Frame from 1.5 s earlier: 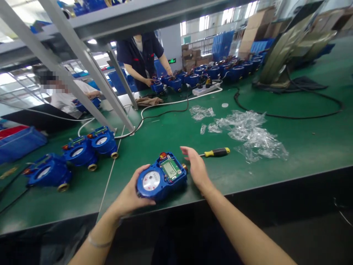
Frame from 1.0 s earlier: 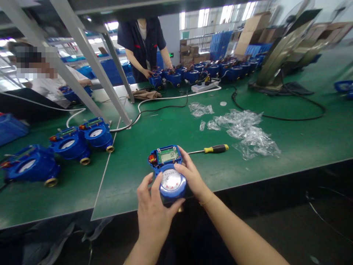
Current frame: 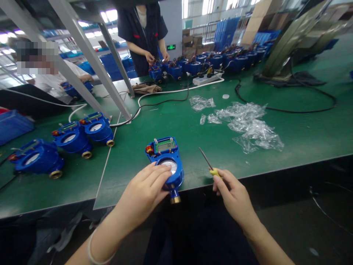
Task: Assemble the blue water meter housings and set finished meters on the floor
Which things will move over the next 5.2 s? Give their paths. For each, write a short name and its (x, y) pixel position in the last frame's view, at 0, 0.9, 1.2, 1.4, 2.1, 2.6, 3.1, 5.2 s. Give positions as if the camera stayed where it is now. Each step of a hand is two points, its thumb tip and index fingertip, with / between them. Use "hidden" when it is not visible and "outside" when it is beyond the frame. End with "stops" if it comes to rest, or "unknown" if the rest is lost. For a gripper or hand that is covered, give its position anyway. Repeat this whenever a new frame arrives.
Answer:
blue water meter: (167, 165) (169, 162) (170, 161) (170, 161) (170, 161) (170, 160) (171, 159) hidden
yellow and black screwdriver: (214, 172) (200, 202) (204, 200) (198, 203) (195, 199) (214, 158) stops
left hand: (168, 188)/(173, 172) (167, 173)/(165, 159) (168, 174)/(163, 161) (167, 174)/(163, 163) (167, 174)/(164, 163) (170, 173)/(167, 159) (174, 172)/(172, 156) unknown
right hand: (215, 176)/(209, 171) (201, 206)/(195, 195) (204, 204)/(199, 194) (197, 207)/(190, 199) (195, 204)/(190, 195) (213, 159)/(213, 154) (179, 174)/(173, 171) unknown

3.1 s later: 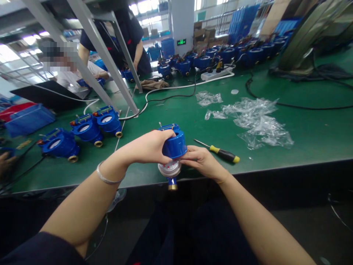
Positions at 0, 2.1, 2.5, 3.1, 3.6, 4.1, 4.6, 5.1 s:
blue water meter: (172, 149) hidden (162, 143) (165, 145) (167, 145) (160, 151) (160, 150) (169, 153)

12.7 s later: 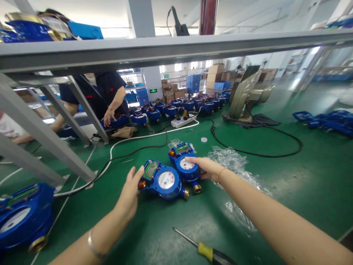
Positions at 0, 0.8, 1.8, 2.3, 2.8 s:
blue water meter: (162, 180) (163, 164) hidden hidden hidden
left hand: (143, 166)/(138, 165) (158, 159)/(155, 151) unknown

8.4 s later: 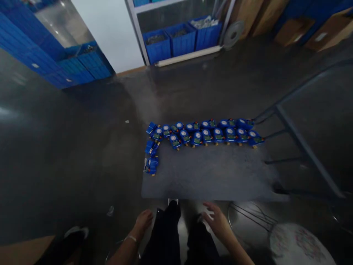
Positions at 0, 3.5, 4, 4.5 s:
blue water meter: (152, 147) (192, 184) outside hidden
right hand: (202, 212)/(204, 207) (193, 189)/(192, 194) unknown

